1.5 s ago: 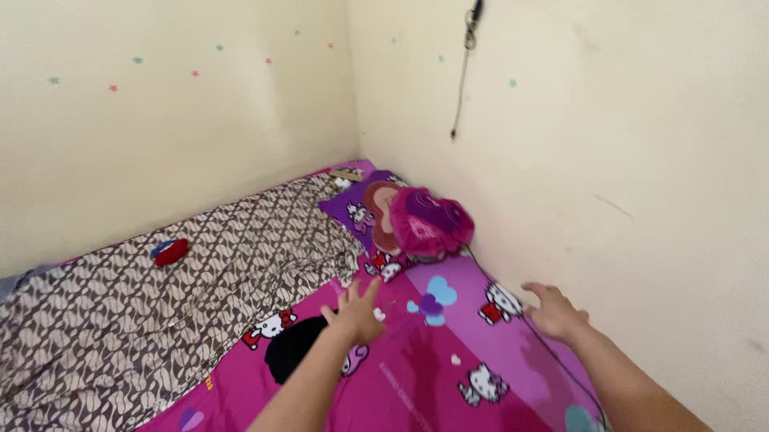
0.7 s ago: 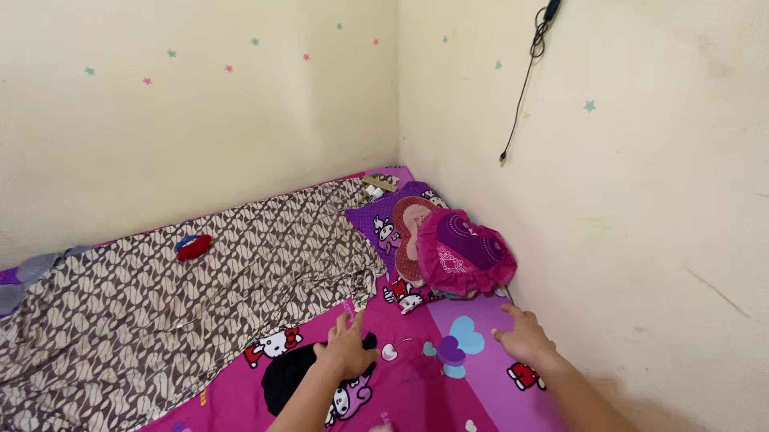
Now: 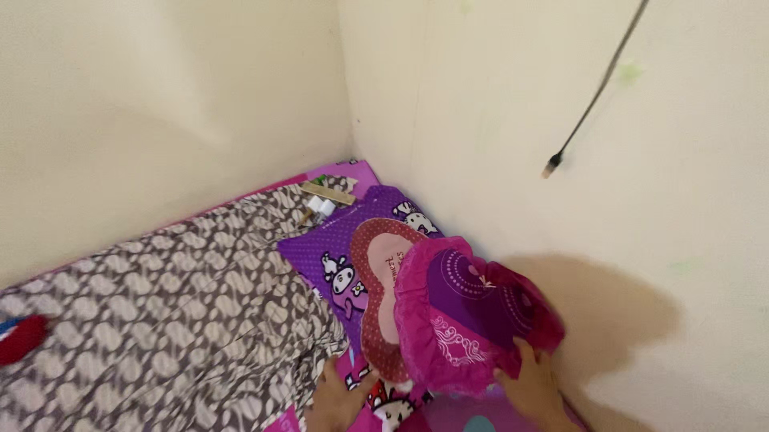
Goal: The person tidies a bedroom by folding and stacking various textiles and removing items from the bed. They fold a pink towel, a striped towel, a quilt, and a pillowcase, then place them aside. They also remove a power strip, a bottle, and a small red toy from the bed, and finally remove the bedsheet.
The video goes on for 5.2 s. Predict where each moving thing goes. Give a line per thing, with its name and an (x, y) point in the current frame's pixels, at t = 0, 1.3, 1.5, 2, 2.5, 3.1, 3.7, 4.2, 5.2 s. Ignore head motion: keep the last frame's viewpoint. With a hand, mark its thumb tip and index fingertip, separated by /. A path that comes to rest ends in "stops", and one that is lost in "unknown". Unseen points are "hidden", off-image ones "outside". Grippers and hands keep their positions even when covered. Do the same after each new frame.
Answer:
pink ruffled and red dotted heart cushions: (463, 312) (442, 291) (439, 295) (431, 312) (411, 326) outside outside outside hidden
light blue swirl-patterned ruffled cushion: hidden (486, 270) (486, 270) (491, 286) (495, 300) (419, 379) outside outside hidden
left hand: (377, 374)/(332, 356) (392, 284)/(387, 298) (415, 301)/(402, 307) (394, 328)/(392, 332) (372, 328)/(363, 334) (356, 387)/(363, 379) outside outside unknown
right hand: (498, 373)/(520, 338) (456, 281)/(478, 267) (466, 288)/(485, 274) (480, 294)/(496, 282) (511, 290)/(523, 265) (462, 351)/(458, 358) outside outside unknown

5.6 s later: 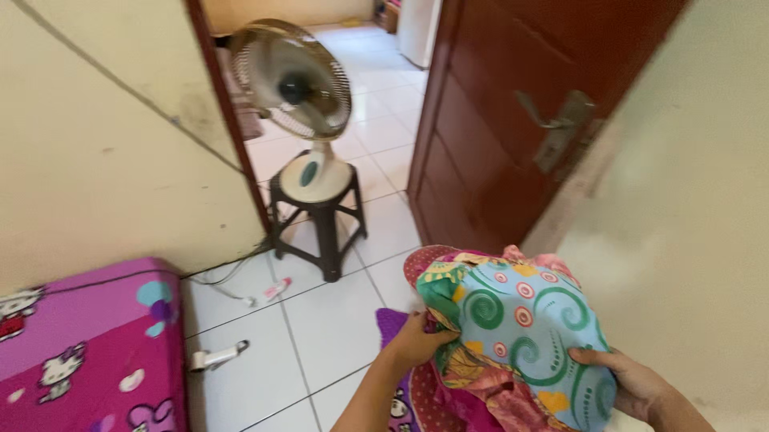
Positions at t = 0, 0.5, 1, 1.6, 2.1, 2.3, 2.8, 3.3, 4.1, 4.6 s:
pink ruffled and red dotted heart cushions: (447, 402) outside stops
light blue swirl-patterned ruffled cushion: (523, 336) outside stops
left hand: (461, 334)/(454, 315) (452, 311)/(420, 287) (248, 299)/(215, 283) outside outside outside outside outside outside outside
right hand: (575, 352)/(559, 350) (549, 349)/(559, 324) (365, 259)/(372, 238) (81, 253)/(87, 232) outside outside outside outside outside outside

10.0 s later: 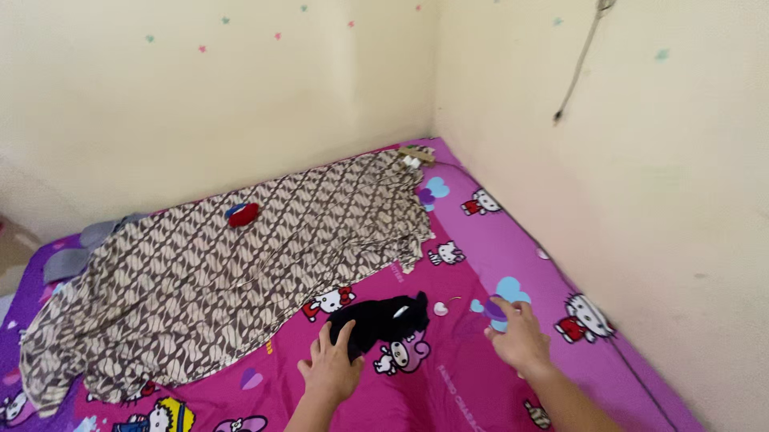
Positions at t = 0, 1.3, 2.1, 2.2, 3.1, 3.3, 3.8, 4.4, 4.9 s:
black garment: (379, 322) (391, 352) (393, 325) (405, 318) outside outside hidden hidden hidden
left hand: (362, 363)/(350, 322) (349, 368)/(361, 335) (361, 324)/(351, 310) (366, 318)/(354, 302) outside outside unknown
right hand: (483, 332)/(494, 297) (421, 359)/(413, 322) (420, 332)/(433, 309) (434, 326)/(448, 300) outside unknown

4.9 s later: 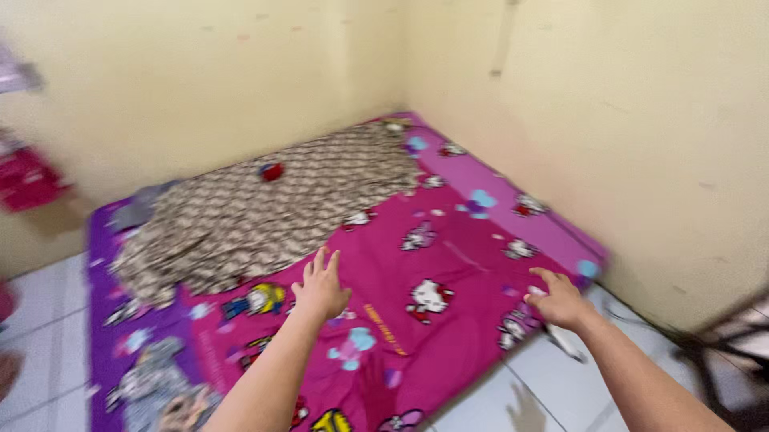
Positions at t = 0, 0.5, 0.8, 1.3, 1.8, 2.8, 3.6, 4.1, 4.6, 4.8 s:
floral cloth bundle with beige fuzzy band: (166, 390) (166, 390) (166, 390) (166, 390) (174, 343) (161, 288) (423, 330) outside outside hidden
left hand: (350, 295)/(335, 250) (183, 344)/(164, 309) (155, 349)/(134, 316) (178, 355)/(145, 343) (200, 372)/(176, 356) (174, 305)/(160, 302) (416, 317)/(409, 295) outside outside (561, 389)/(571, 337)
right hand: (527, 298)/(534, 269) (354, 270)/(359, 239) (282, 273)/(288, 242) (215, 325)/(219, 295) (217, 359)/(211, 327) (203, 290)/(204, 271) (478, 313)/(500, 285) outside outside (696, 430)/(732, 405)

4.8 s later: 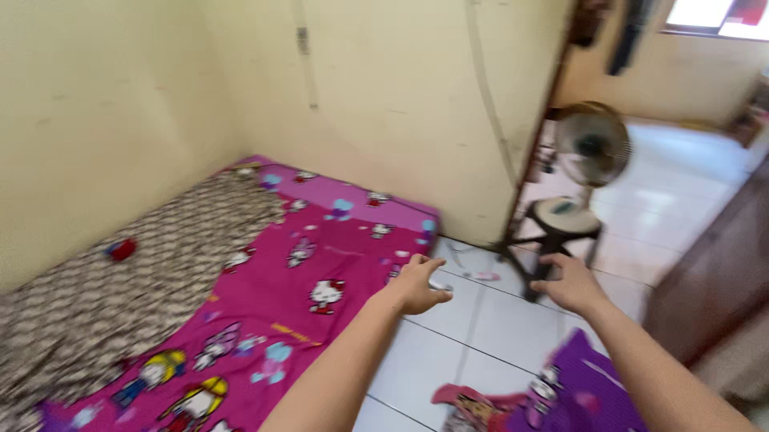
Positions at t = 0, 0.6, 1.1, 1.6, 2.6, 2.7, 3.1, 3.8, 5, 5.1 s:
left hand: (448, 299)/(442, 262) (124, 314)/(104, 283) (89, 313)/(70, 290) (103, 247)/(83, 231) (96, 217)/(83, 206) (98, 208)/(88, 201) (125, 188)/(120, 178) (208, 187)/(203, 184) (296, 200)/(297, 197) (301, 202)/(301, 198)
right hand: (535, 287)/(546, 262) (272, 248)/(275, 221) (211, 243)/(214, 219) (196, 201)/(201, 184) (171, 180)/(179, 168) (173, 181)/(181, 171) (194, 167)/(204, 157) (247, 160)/(253, 153) (320, 200)/(321, 197) (320, 203)/(323, 197)

